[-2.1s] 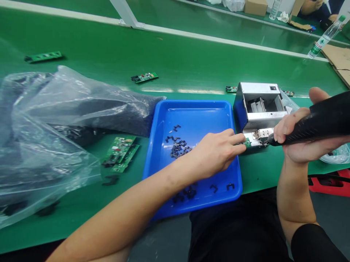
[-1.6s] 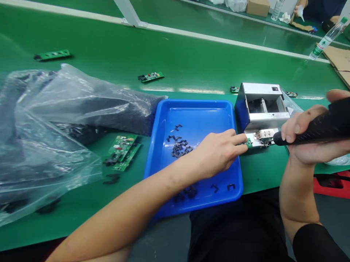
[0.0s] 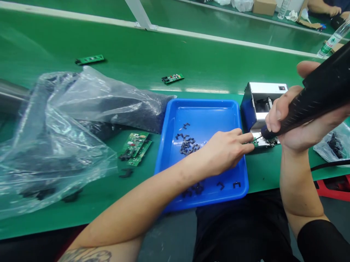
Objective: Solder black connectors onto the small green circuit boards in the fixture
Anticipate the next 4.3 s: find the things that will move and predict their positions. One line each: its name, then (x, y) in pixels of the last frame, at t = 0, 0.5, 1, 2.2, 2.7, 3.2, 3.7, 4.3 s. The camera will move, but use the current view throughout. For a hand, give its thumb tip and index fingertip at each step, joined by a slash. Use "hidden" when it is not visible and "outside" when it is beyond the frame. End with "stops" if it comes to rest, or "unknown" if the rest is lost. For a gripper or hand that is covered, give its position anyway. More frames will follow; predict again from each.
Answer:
black electric screwdriver: (312, 98) (317, 89) (330, 130) (312, 120) (313, 122) (330, 127) (300, 153) (312, 124)
small green circuit board: (254, 143) (254, 143) (254, 143) (254, 143) (253, 143) (254, 142) (219, 92) (228, 87)
small green circuit board: (173, 79) (173, 79) (173, 79) (173, 79) (173, 79) (173, 79) (173, 79) (195, 74)
left hand: (240, 151)/(245, 152) (240, 151)/(245, 152) (237, 151)/(245, 152) (241, 151)/(245, 153) (241, 152)/(245, 154) (243, 150)/(248, 151) (220, 94)/(221, 95) (208, 87)/(202, 80)

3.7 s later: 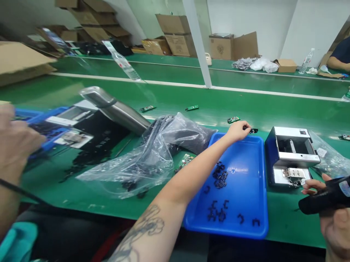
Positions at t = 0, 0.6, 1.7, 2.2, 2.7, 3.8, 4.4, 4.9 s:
black electric screwdriver: (327, 198) (343, 163) stops
small green circuit board: (250, 130) (257, 127) stops
small green circuit board: (234, 119) (236, 119) (281, 183) (296, 191) (297, 183) (281, 182) (280, 182) (282, 179)
black U-shaped connector: (256, 222) (256, 221) (271, 210) (278, 202) (292, 201) (286, 197) (286, 195) (281, 188)
left hand: (250, 130)/(250, 131) (241, 123)/(237, 118) (279, 184)/(269, 183) (293, 197)/(283, 197) (292, 190)/(281, 191) (276, 189)/(276, 190) (275, 188)/(276, 190) (276, 185)/(276, 189)
right hand: (337, 209)/(321, 182) (258, 215)/(253, 213) (267, 206)/(267, 210) (284, 204)/(273, 192) (292, 203)/(282, 191) (289, 200)/(288, 198) (288, 196)/(287, 199) (287, 189)/(285, 192)

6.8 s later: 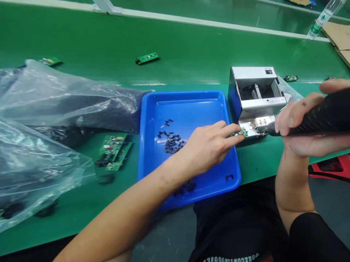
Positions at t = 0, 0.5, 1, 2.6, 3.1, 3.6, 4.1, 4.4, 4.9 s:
black electric screwdriver: hidden (313, 120) (301, 78) (324, 117) (322, 120) (313, 98) (307, 95) (312, 94) (306, 145)
small green circuit board: (240, 133) (238, 134) (239, 135) (239, 134) (238, 135) (238, 134) (238, 134) (239, 135) (207, 103)
left hand: (229, 141)/(242, 138) (227, 142)/(242, 138) (232, 142)/(243, 139) (231, 141)/(241, 140) (229, 143)/(241, 140) (231, 143)/(241, 140) (232, 144)/(241, 141) (232, 144)/(241, 142) (213, 101)/(216, 101)

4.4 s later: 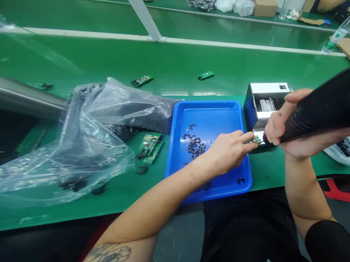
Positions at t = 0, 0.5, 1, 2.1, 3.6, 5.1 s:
black electric screwdriver: (316, 111) (317, 153) (308, 124) (318, 116) (318, 116) (328, 122)
small green circuit board: (255, 140) (229, 112) (229, 81) stops
small green circuit board: (206, 75) (206, 75) (212, 75) (225, 100) (251, 138) (254, 139)
black U-shaped connector: (241, 180) (241, 180) (241, 180) (240, 173) (257, 141) hidden
left hand: (245, 149)/(254, 147) (230, 110)/(233, 110) (226, 83)/(222, 80) (220, 105)/(225, 102) (250, 143)/(254, 146) (242, 144)/(252, 145)

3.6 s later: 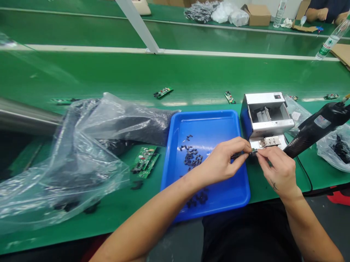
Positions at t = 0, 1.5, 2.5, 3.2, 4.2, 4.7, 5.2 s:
black electric screwdriver: (315, 128) (323, 142) hidden (289, 115) (316, 149) (311, 150) (295, 130)
small green circuit board: (247, 153) (252, 154) (249, 159) (249, 159) (250, 159) (248, 160) (247, 160)
left hand: (247, 155)/(252, 158) (240, 155)/(250, 156) (242, 156)/(250, 157) stops

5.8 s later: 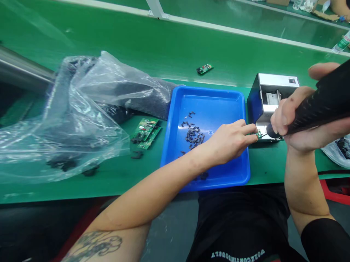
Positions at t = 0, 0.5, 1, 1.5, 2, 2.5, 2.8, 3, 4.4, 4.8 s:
black electric screwdriver: (317, 104) (324, 118) (307, 142) (308, 129) stops
small green circuit board: (257, 135) (258, 133) (209, 69) (181, 56) stops
small green circuit board: (205, 69) (205, 69) (205, 69) (207, 49) (214, 50) hidden (238, 112) (241, 129) (252, 137) (256, 134)
black U-shaped connector: hidden hidden hidden hidden (199, 150) (222, 146) (243, 144) (250, 143) (261, 137) (261, 136)
left hand: (247, 141)/(251, 143) (250, 141)/(254, 142) (209, 79)/(212, 80) (216, 74)/(212, 67) (224, 78)/(224, 75) (227, 80)/(225, 69) (244, 123)/(247, 117) (247, 135)/(254, 128) (253, 139)/(258, 143) (245, 139)/(254, 143)

